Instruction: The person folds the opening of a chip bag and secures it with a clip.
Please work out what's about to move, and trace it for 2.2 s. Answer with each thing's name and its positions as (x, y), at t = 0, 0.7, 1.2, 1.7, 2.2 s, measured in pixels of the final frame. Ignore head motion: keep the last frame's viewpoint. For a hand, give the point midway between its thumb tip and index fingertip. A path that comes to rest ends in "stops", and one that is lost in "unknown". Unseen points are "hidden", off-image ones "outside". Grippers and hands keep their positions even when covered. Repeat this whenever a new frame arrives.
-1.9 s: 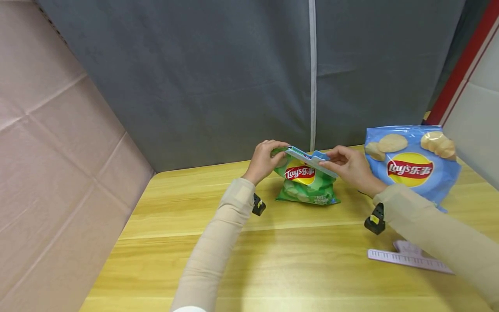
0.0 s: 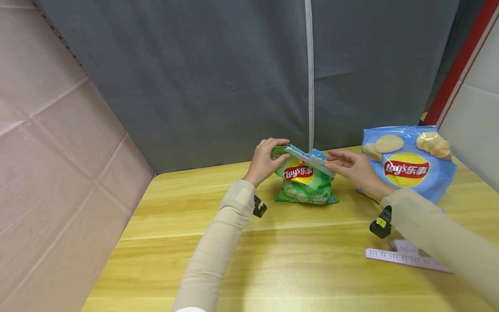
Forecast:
left hand: (290, 148) (291, 142) (300, 146) (330, 151) (359, 141)
right hand: (329, 158) (354, 173) (394, 185) (436, 186) (460, 178)

